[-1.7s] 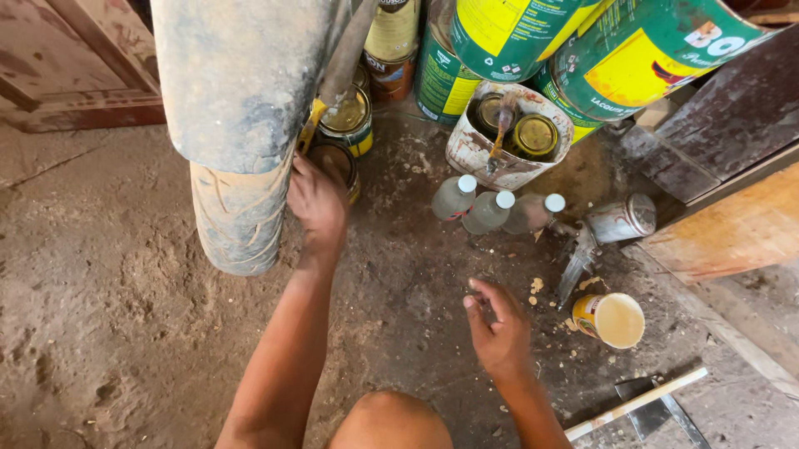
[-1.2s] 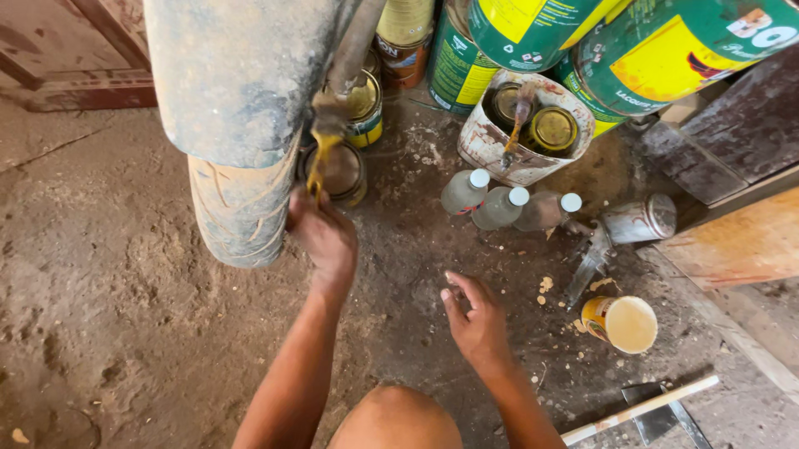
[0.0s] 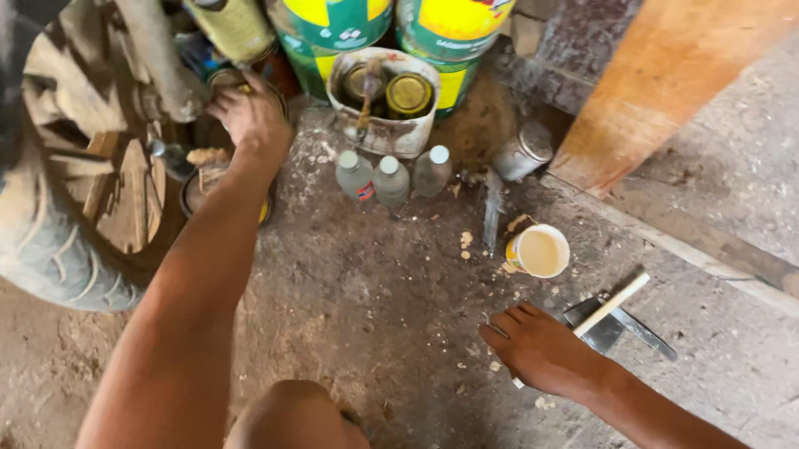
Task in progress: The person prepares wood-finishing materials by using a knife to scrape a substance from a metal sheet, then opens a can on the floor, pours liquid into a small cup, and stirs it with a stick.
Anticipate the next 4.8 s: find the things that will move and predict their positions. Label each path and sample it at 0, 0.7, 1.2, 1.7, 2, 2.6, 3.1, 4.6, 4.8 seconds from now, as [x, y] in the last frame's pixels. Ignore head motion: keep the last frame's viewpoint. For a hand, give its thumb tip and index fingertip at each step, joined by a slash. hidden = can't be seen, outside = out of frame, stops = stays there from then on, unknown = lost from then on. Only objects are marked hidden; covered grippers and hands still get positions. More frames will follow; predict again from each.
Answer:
green and yellow paint can: [240, 100] [346, 259] [520, 309] [522, 318] [521, 317] [523, 317] [518, 316] [499, 308] [501, 306]
round metal can lid: [232, 85] [344, 245] [527, 310] [536, 319] [535, 319] [537, 319] [533, 317] [439, 311] [427, 317]
metal knife: [643, 332] [626, 319] [697, 350] [641, 328] [641, 335] [641, 348] [638, 351] [690, 296] [707, 308]
left hand: [272, 113]/[238, 65] [357, 284]/[319, 210] [511, 350]/[520, 274] [516, 351]/[533, 286] [516, 349]/[536, 285] [526, 354]/[539, 288] [525, 351]/[538, 290] [450, 330]/[444, 278] [532, 347]/[479, 274]
right hand: [511, 366]/[487, 331] [651, 339]/[651, 329] [714, 358]/[718, 370] [634, 338]/[624, 326] [577, 323]/[570, 308] [570, 322]/[569, 310] [561, 326]/[561, 319] [662, 284]/[655, 285] [692, 302]/[671, 290]

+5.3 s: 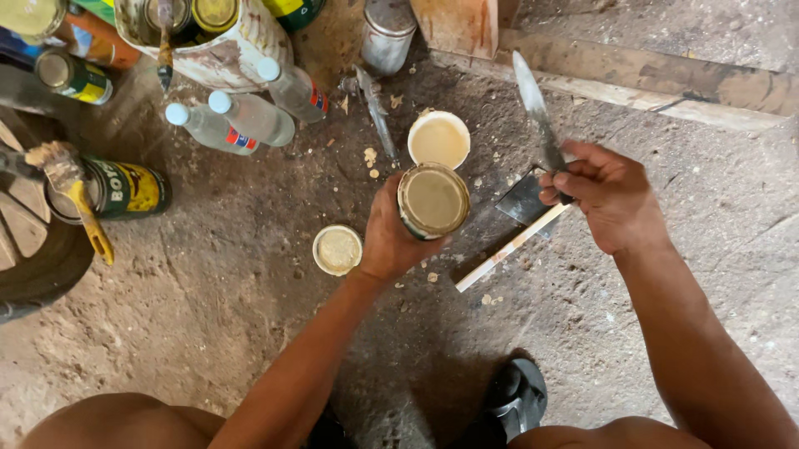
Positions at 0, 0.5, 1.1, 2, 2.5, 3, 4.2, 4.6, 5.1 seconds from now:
green and yellow paint can: [431, 203] [369, 135] [349, 132] [375, 162] [372, 156] [384, 172] [385, 177] [378, 180] [382, 175]
metal knife: [542, 125] [536, 103] [440, 128] [533, 164] [485, 283] [476, 297] stops
long wooden stick: [524, 237] [524, 237] [524, 237] [524, 237] [524, 237] [535, 224] [598, 211] [619, 215] [635, 195]
small yellow plastic cup: [438, 140] [438, 140] [437, 149] [456, 189] stops
left hand: [447, 239]/[406, 171] [378, 182]/[371, 83] [369, 183]/[330, 73] [376, 213]/[368, 115] [378, 207]/[351, 107] [387, 220]/[372, 123] [391, 225]/[404, 137] [387, 227]/[395, 137] [393, 224]/[406, 140]
right hand: [561, 176]/[556, 156] [534, 147]/[527, 134] [435, 183]/[459, 109] [550, 175]/[545, 168] [515, 284]/[500, 275] [528, 224]/[553, 252] [495, 201]/[492, 170] [509, 205]/[508, 174] [526, 196]/[522, 179]

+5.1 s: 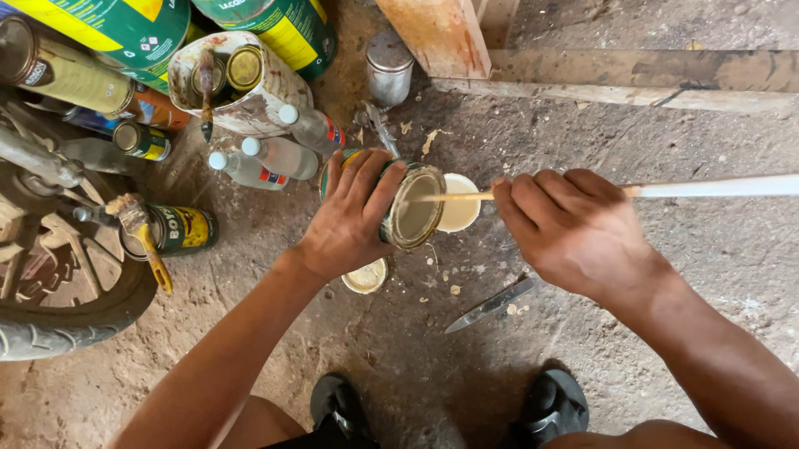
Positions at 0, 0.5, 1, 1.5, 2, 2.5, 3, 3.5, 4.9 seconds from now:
green and yellow paint can: [387, 198] [383, 200] [395, 209] [396, 212] [399, 203] [401, 196] [391, 198] stops
long wooden stick: [612, 192] [602, 196] [606, 192] [603, 188] [578, 193] [530, 234] [526, 234] [533, 223] [529, 228]
left hand: [400, 241]/[399, 165] [389, 243]/[401, 168] [395, 254]/[410, 175] [397, 259]/[417, 184] [402, 246]/[430, 183] [401, 226]/[434, 185] [408, 239]/[394, 161] [399, 241]/[376, 161] [404, 241]/[368, 161]
right hand: [512, 203]/[507, 188] [506, 202]/[497, 182] [537, 204]/[522, 195] [535, 201]/[519, 190] [498, 203]/[499, 198] [492, 241]/[496, 228] [496, 242]/[503, 228] [502, 225]/[514, 219] [511, 251]/[519, 240]

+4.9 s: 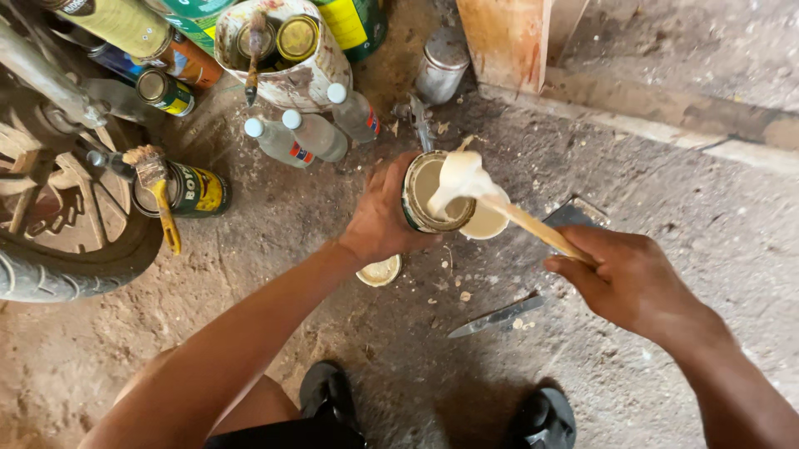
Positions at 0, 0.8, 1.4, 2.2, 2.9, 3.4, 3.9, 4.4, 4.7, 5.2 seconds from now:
green and yellow paint can: [432, 192] [450, 200] [460, 205] [453, 199] [288, 206] [271, 215] [271, 215] [257, 221] [244, 223] [244, 223]
round metal can lid: [378, 268] [378, 268] [378, 268] [378, 268] [378, 268] [375, 262] [319, 259] [256, 211] [254, 207] [238, 218]
long wooden stick: [568, 247] [574, 235] [600, 223] [685, 229] [613, 234] [568, 218] [564, 220] [546, 213] [536, 212] [534, 216]
left hand: [436, 240]/[417, 154] [453, 251]/[434, 157] [460, 259]/[441, 161] [455, 264]/[437, 154] [319, 235]/[259, 191] [385, 294]/[373, 246] [345, 283]/[318, 243] [295, 232]/[240, 210] [316, 227]/[264, 164] [194, 128]/[107, 106]
right hand: [549, 267]/[556, 257] [573, 254]/[575, 242] [612, 247]/[608, 227] [689, 266]/[683, 236] [544, 232]/[536, 217] [539, 230]/[536, 215] [545, 231]/[540, 218] [567, 227]/[553, 207] [557, 229]/[546, 211] [555, 228]/[545, 209]

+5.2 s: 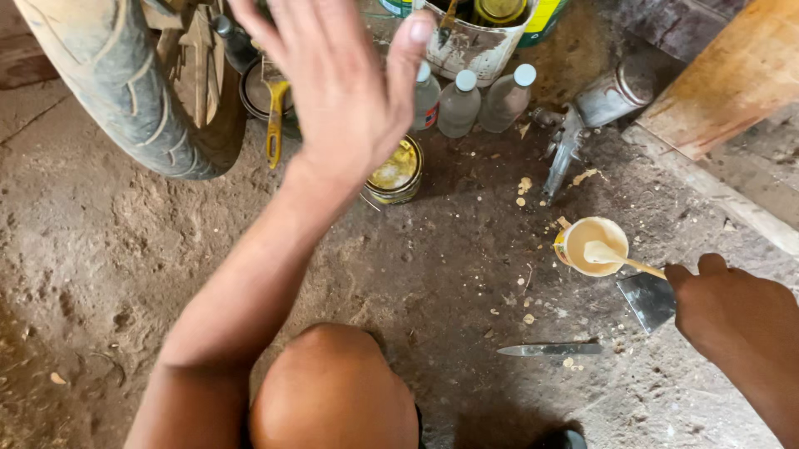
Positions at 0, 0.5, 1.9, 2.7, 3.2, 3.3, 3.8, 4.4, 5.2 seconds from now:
green and yellow paint can: [395, 176] [395, 164] [397, 38] stops
round metal can lid: [393, 165] [393, 158] [385, 8] [385, 8] [385, 8] [385, 8] hidden hidden hidden
metal knife: [551, 349] [551, 349] [551, 349] [531, 348] [531, 350] [532, 346] [661, 298] [691, 253] [642, 261]
long wooden stick: [668, 277] [671, 274] [794, 306] [715, 186] [717, 187] [719, 186] [692, 166] [696, 166] [685, 156]
left hand: [406, 51]/outside [408, 201]/[400, 123] [640, 292]/[658, 256] [689, 230]/[673, 217] [696, 224]/[662, 216] [697, 224]/[663, 218] [698, 180]/[698, 200] [711, 160]/[708, 186] [699, 158]/[693, 185]
right hand: [695, 297]/[678, 273] [694, 295]/[680, 279] [680, 293]/[673, 295] [567, 361]/[562, 345] [565, 359]/[565, 345] [562, 358]/[565, 344] [692, 321]/[692, 314] [723, 290]/[706, 254] [671, 297]/[651, 263]

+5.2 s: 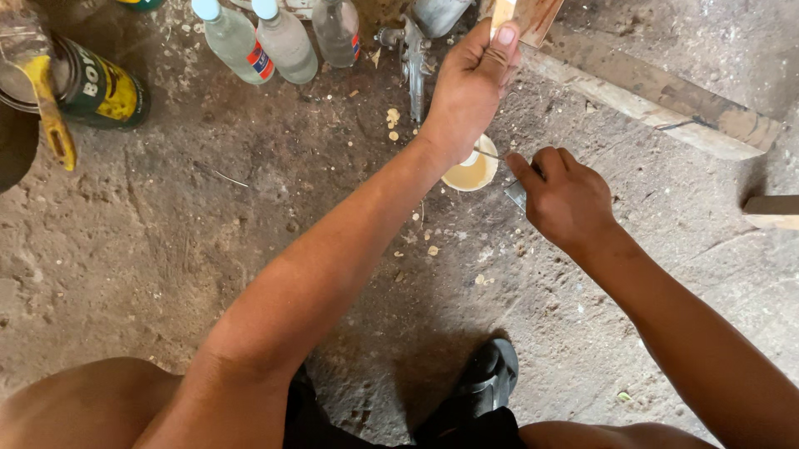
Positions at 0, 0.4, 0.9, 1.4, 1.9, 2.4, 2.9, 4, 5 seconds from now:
metal knife: [502, 158] [497, 180] [500, 180] [490, 178] [494, 176] [503, 166] hidden [492, 173] [499, 177]
long wooden stick: [499, 31] [515, 30] [538, 25] [534, 46] [528, 31] [491, 59] [522, 31] [474, 122] [517, 38]
left hand: [511, 29]/[517, 62] [527, 9]/[543, 33] [553, 28]/[557, 58] [541, 60]/[536, 80] [532, 45]/[540, 71] [497, 25]/[519, 56] [523, 38]/[526, 70] [489, 24]/[499, 47] [525, 47]/[540, 29]
right hand: [538, 187]/[512, 158] [531, 205]/[508, 176] [528, 198]/[508, 177] [513, 200]/[498, 172] [528, 204]/[506, 174] [539, 191]/[518, 167] [540, 193]/[524, 154] [525, 196]/[507, 173] [528, 195]/[511, 182]

